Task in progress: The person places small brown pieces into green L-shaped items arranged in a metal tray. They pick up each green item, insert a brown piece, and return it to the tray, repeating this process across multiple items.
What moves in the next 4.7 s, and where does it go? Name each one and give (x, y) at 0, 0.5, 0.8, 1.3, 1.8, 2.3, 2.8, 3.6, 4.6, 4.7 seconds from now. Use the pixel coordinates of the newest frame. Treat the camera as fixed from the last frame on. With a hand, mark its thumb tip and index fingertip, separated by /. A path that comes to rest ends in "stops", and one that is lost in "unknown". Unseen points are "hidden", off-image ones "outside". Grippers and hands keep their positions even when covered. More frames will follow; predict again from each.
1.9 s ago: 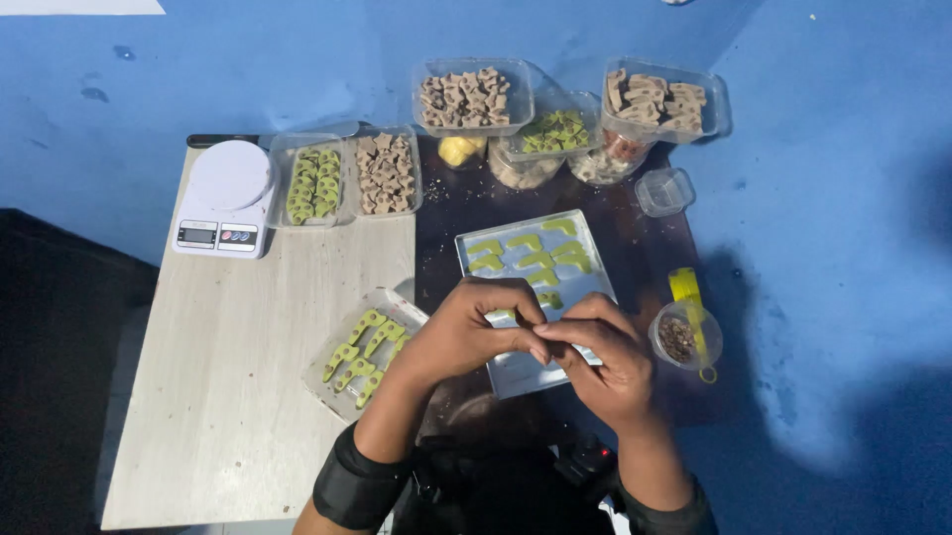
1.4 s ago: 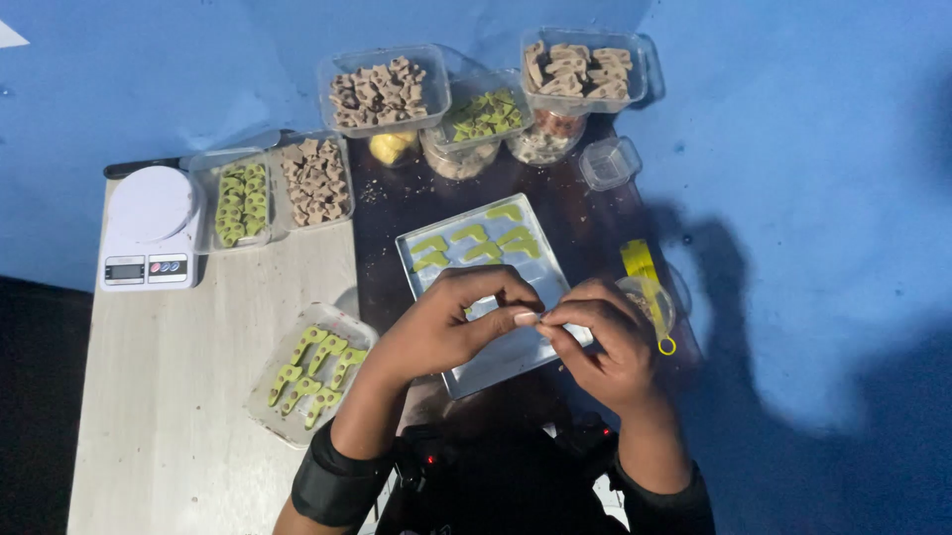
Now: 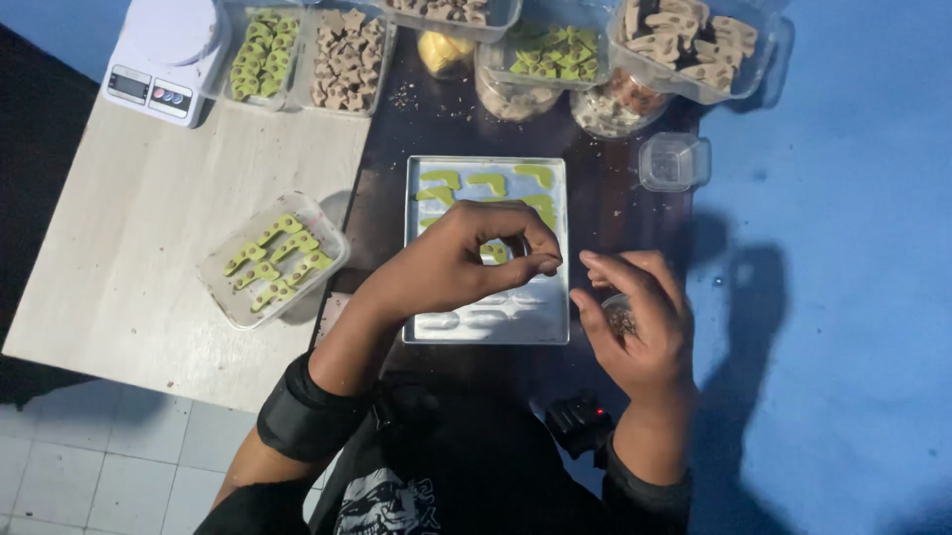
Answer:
small brown chocolate chips: (558, 263) (423, 239) (379, 241) (323, 218) (315, 197) (328, 198) (339, 241) (362, 230) hidden hidden
left hand: (538, 272)/(548, 263) (412, 243)/(416, 237) (367, 243)/(375, 231) (311, 223)/(330, 210) (287, 197)/(314, 186) (312, 206)/(321, 196) (329, 245)/(342, 228) (305, 240)/(316, 206) (388, 283)/(393, 256) (389, 282)/(393, 253)
right hand: (572, 289)/(591, 252) (455, 278)/(453, 224) (392, 261)/(394, 231) (337, 224)/(323, 207) (333, 209)/(331, 196) (333, 219)/(330, 195) (350, 250)/(343, 235) (366, 235)/(367, 225) (420, 227)/(411, 223) (420, 229)/(412, 222)

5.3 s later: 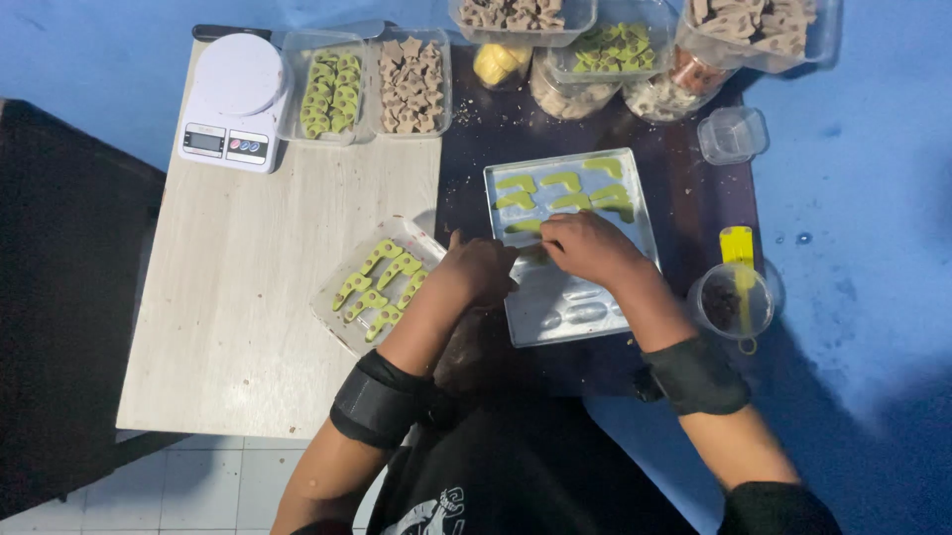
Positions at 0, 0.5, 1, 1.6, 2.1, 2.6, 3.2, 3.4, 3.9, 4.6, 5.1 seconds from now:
left hand: (514, 290)/(509, 264) (508, 276)/(528, 249) (518, 270)/(534, 246) (516, 269)/(526, 243) (518, 277)/(524, 240) (526, 282)/(521, 232) (536, 282)/(536, 224) (543, 287)/(548, 229) (610, 313)/(624, 252) (732, 342)/(746, 295) (743, 308)/(728, 290)
right hand: (546, 247)/(551, 244) (544, 255)/(555, 250) (553, 241)/(554, 243) (564, 239)/(559, 237) (561, 245)/(567, 237) (553, 254)/(568, 246) (573, 263)/(583, 256) (590, 263)/(594, 258) (663, 299)/(688, 295) (769, 327)/(787, 326) (762, 332)/(788, 331)

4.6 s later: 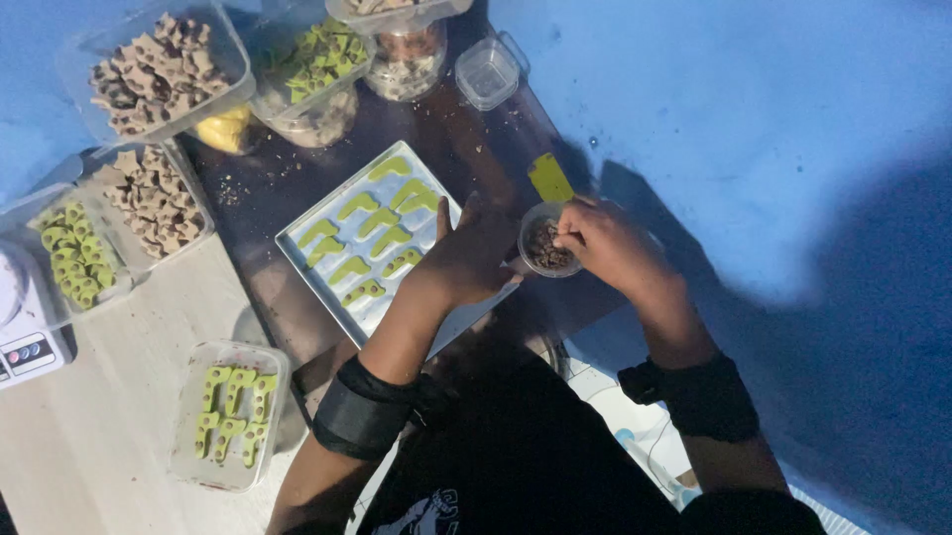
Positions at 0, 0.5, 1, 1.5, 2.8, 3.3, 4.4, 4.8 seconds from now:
left hand: (522, 280)/(519, 225) (535, 232)/(522, 216) (525, 227)/(521, 214) (525, 211)/(530, 205) (527, 217)/(521, 207) (533, 228)/(524, 207) (519, 220)/(519, 211) (524, 219)/(522, 209)
right hand: (555, 243)/(568, 233) (549, 252)/(572, 238) (544, 256)/(563, 242) (560, 240)/(564, 241) (566, 244)/(555, 238) (556, 251)/(542, 247) (540, 267)/(534, 253) (542, 268)/(530, 258)

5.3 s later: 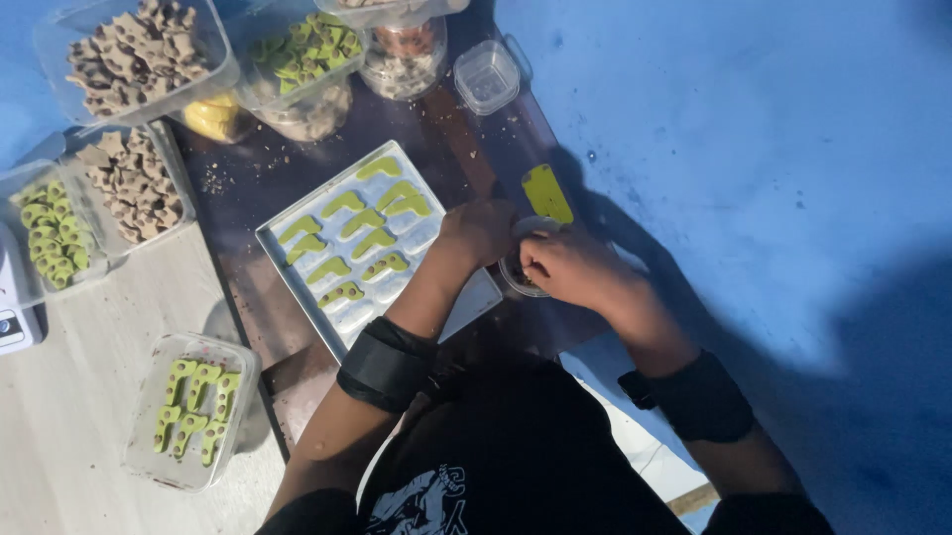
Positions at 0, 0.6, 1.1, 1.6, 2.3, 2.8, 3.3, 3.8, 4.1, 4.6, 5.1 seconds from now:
small brown chocolate chips: hidden (578, 218) (608, 218) (607, 229) (631, 240) (612, 241) (486, 279) (292, 315) (224, 351) (176, 385) (194, 382)
left hand: (514, 232)/(509, 224) (563, 214)/(565, 218) (603, 223)/(598, 227) (600, 239)/(598, 234) (575, 241)/(555, 212) (596, 240)/(599, 236) (483, 288)/(488, 268) (284, 329)/(293, 315) (211, 361)/(223, 351) (171, 395)/(171, 388) (187, 387)/(188, 392)
right hand: (527, 270)/(530, 263) (590, 225)/(593, 215) (608, 227)/(623, 213) (607, 240)/(620, 225) (632, 243)/(646, 235) (619, 249)/(632, 240) (485, 288)/(494, 275) (316, 313)/(293, 275) (283, 318)/(247, 283) (228, 384)/(191, 352) (275, 349)/(242, 304)

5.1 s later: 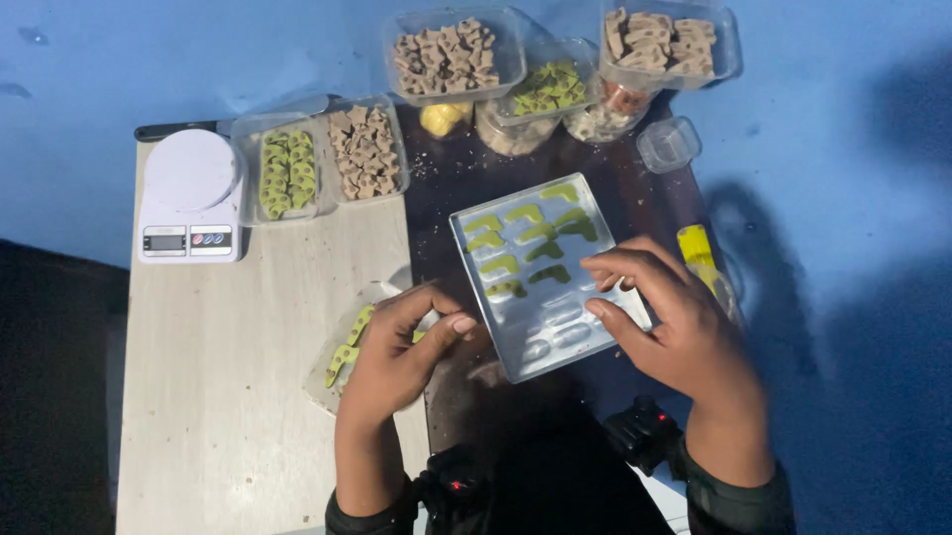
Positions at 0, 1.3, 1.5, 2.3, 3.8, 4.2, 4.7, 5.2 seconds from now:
small brown chocolate chips: (472, 320) (634, 251) (645, 254) (789, 242) (635, 237) (599, 234) (563, 237) hidden
left hand: (470, 322)/(459, 327) (650, 264)/(642, 240) (660, 270)/(653, 251) (813, 248)/(805, 235) (645, 247)/(633, 238) (601, 232)/(581, 230) (545, 272)/(535, 246) (541, 272)/(534, 239)
right hand: (587, 307)/(587, 261) (672, 309)/(655, 256) (682, 282)/(678, 250) (825, 257)/(836, 224) (631, 248)/(647, 223) (588, 235)/(604, 222) (567, 237)/(564, 227) (548, 249)/(548, 236)

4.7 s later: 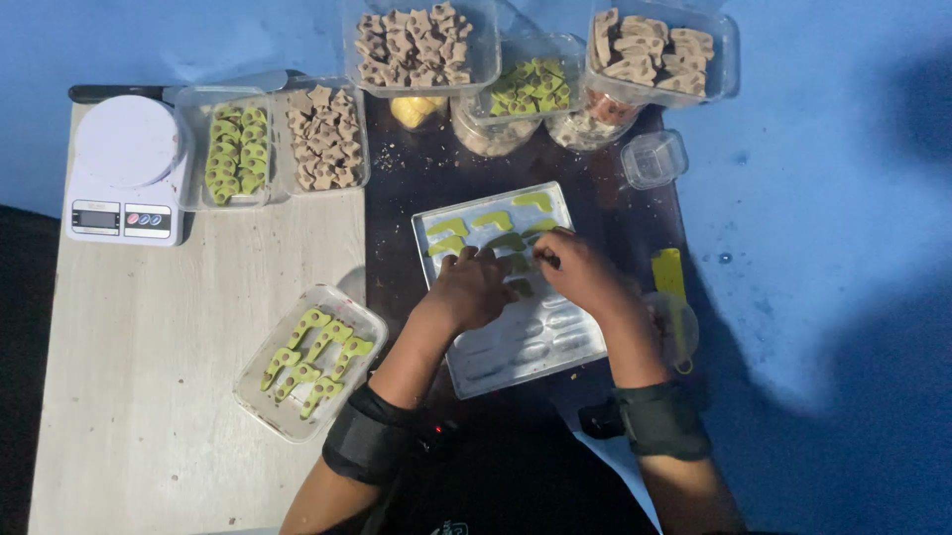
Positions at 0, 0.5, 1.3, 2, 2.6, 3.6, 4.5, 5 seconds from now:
small brown chocolate chips: (537, 259) hidden hidden hidden (499, 286) stops
left hand: (514, 298)/(507, 268) (511, 296)/(507, 259) (509, 306)/(499, 268) (522, 296)/(516, 271) (574, 182)/(563, 196) (612, 304)/(600, 305) (608, 324)/(590, 317) (621, 338)/(588, 331)
right hand: (541, 261)/(539, 250) (520, 268)/(522, 255) (521, 264)/(521, 252) (542, 263)/(544, 251) (640, 291)/(640, 264) (643, 339)/(653, 319) (646, 350)/(645, 340) (643, 360)/(639, 348)

